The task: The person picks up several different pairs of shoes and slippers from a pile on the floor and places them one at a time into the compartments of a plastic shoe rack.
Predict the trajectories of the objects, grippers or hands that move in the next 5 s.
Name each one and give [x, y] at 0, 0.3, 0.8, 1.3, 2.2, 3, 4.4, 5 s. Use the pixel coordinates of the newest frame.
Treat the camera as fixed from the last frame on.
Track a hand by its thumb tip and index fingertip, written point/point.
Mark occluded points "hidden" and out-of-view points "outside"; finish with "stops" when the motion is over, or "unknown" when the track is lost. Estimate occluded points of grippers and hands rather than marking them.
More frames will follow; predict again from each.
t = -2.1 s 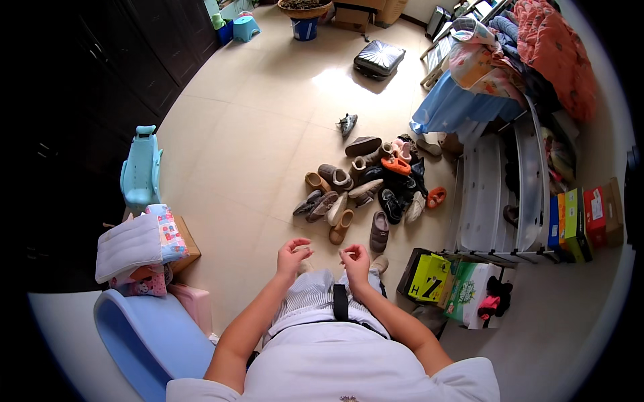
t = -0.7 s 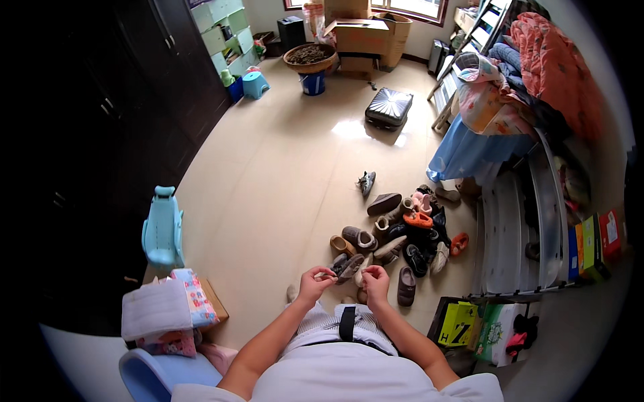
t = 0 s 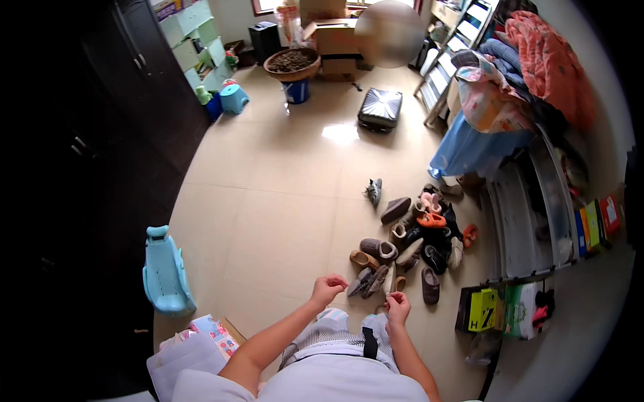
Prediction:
brown fuzzy slipper with white face patch: [375, 280] [375, 280] [375, 280] [375, 280] [375, 280] [375, 289] [402, 279] [427, 281]
left hand: [346, 289]/[347, 286] [344, 286]/[345, 283] [362, 295]/[365, 292] [370, 311]/[372, 308] [364, 299]/[363, 296] [364, 299]/[363, 290] [385, 269]/[383, 268] [420, 291]/[417, 280]
right hand: [388, 295]/[392, 295] [384, 305]/[387, 306] [389, 324]/[392, 325] [386, 326]/[389, 326] [375, 296]/[374, 299] [371, 292]/[370, 291] [397, 270]/[397, 273] [432, 271]/[432, 275]

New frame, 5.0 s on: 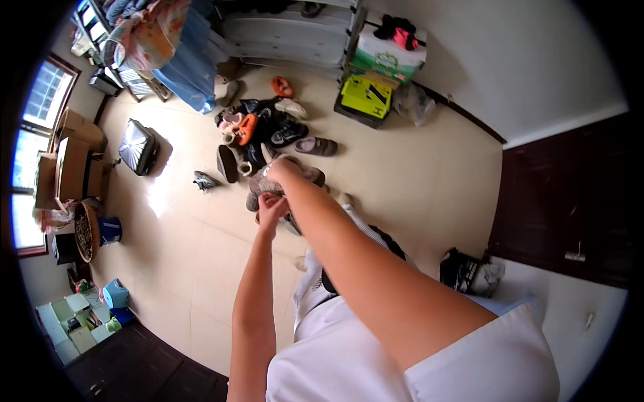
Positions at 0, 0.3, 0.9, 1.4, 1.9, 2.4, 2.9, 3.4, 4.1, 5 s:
brown fuzzy slipper with white face patch: [277, 183] [282, 160] [336, 134] [355, 122] [348, 97] [320, 63] [302, 57] [288, 39] [288, 21] [289, 13]
left hand: [284, 197]/[273, 194] [302, 184]/[281, 181] [321, 168]/[308, 162] [342, 142]/[328, 138] [335, 115]/[322, 112] [318, 85]/[298, 81] [307, 83]/[305, 101] [292, 65]/[294, 76] outside [292, 26]/[289, 35]
right hand: [268, 174]/[276, 170] [288, 174]/[292, 170] [338, 156]/[340, 151] [371, 151]/[383, 143] [366, 126]/[368, 135] [335, 84]/[336, 92] [323, 77]/[323, 84] [305, 60]/[306, 63] [294, 32]/[298, 34] [299, 24]/[300, 27]

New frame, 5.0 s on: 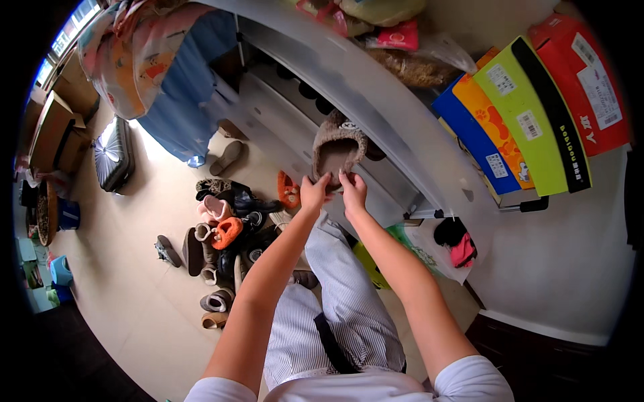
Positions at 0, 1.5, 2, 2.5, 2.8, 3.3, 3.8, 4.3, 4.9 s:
brown fuzzy slipper with white face patch: [339, 149] [352, 133] stops
left hand: [331, 173]/[320, 179] [352, 147]/[345, 127] [354, 153]/[345, 132] [333, 228]/[331, 203] [303, 266]/[295, 241] [275, 335]/[268, 316] [262, 351]/[239, 337] [304, 368]/[312, 355] [367, 379]/[383, 367]
right hand: [344, 170]/[343, 172] [374, 165]/[376, 157] [368, 171]/[376, 153] [334, 237]/[337, 214] [301, 276]/[303, 255] [277, 328]/[273, 308] [267, 352]/[254, 340] [296, 352]/[286, 336] [357, 353]/[351, 337]

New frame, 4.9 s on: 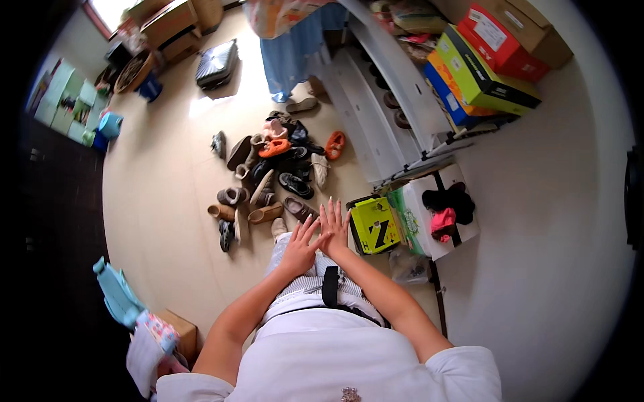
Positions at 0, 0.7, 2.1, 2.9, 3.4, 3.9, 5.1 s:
left hand: [312, 250]/[332, 234] [287, 268]/[283, 248] [201, 305]/[190, 293] [180, 263]/[170, 247] [182, 240]/[176, 222] [162, 220]/[161, 204] [159, 242]/[166, 230]
right hand: [319, 228]/[324, 205] [290, 272]/[281, 250] [205, 310]/[192, 297] [182, 259]/[172, 249] [184, 238]/[179, 221] [166, 218]/[164, 200] [167, 252]/[179, 245]

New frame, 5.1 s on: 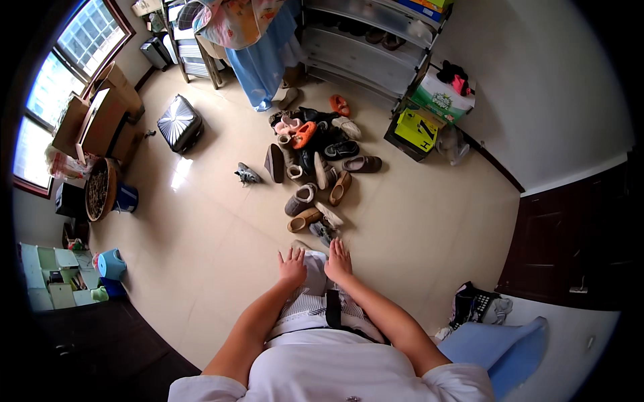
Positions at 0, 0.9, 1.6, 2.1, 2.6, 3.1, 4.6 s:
tan slip-on slipper: [305, 219] [305, 219] [305, 219] [305, 219] [305, 219] [300, 223] [289, 232]
left hand: [305, 268]/[302, 250] [258, 245]/[261, 228] [265, 256]/[272, 247] [278, 247]/[281, 243] [284, 236]/[293, 235] [286, 240]/[289, 239] [287, 258]/[282, 251]
right hand: [328, 262]/[335, 241] [285, 258]/[297, 241] [291, 269]/[304, 261] [303, 254]/[310, 245] [301, 245]/[302, 235] [301, 243]/[300, 239] [280, 260]/[296, 251]

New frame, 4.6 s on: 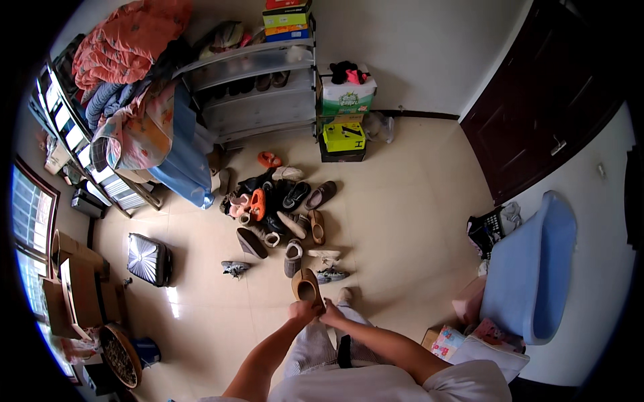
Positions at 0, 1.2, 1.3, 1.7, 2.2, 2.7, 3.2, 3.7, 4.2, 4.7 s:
tan slip-on slipper: [307, 288] [345, 243] [343, 240] [341, 221] [343, 221] [379, 206] [406, 205] [411, 197] [404, 173] [370, 146]
left hand: [321, 309]/[312, 307] [352, 279]/[344, 282] [350, 274]/[342, 277] [346, 256]/[336, 259] [343, 257]/[337, 258] [375, 243]/[372, 244] [402, 238]/[400, 237] [408, 231]/[406, 229] [404, 205]/[401, 203] [379, 171]/[377, 171]
right hand: [316, 315]/[322, 299] [340, 276]/[360, 261] [339, 271]/[358, 257] [335, 253]/[356, 242] [334, 253]/[354, 243] [371, 238]/[388, 229] [396, 234]/[410, 227] [401, 228]/[416, 219] [399, 202]/[413, 192] [373, 171]/[384, 162]

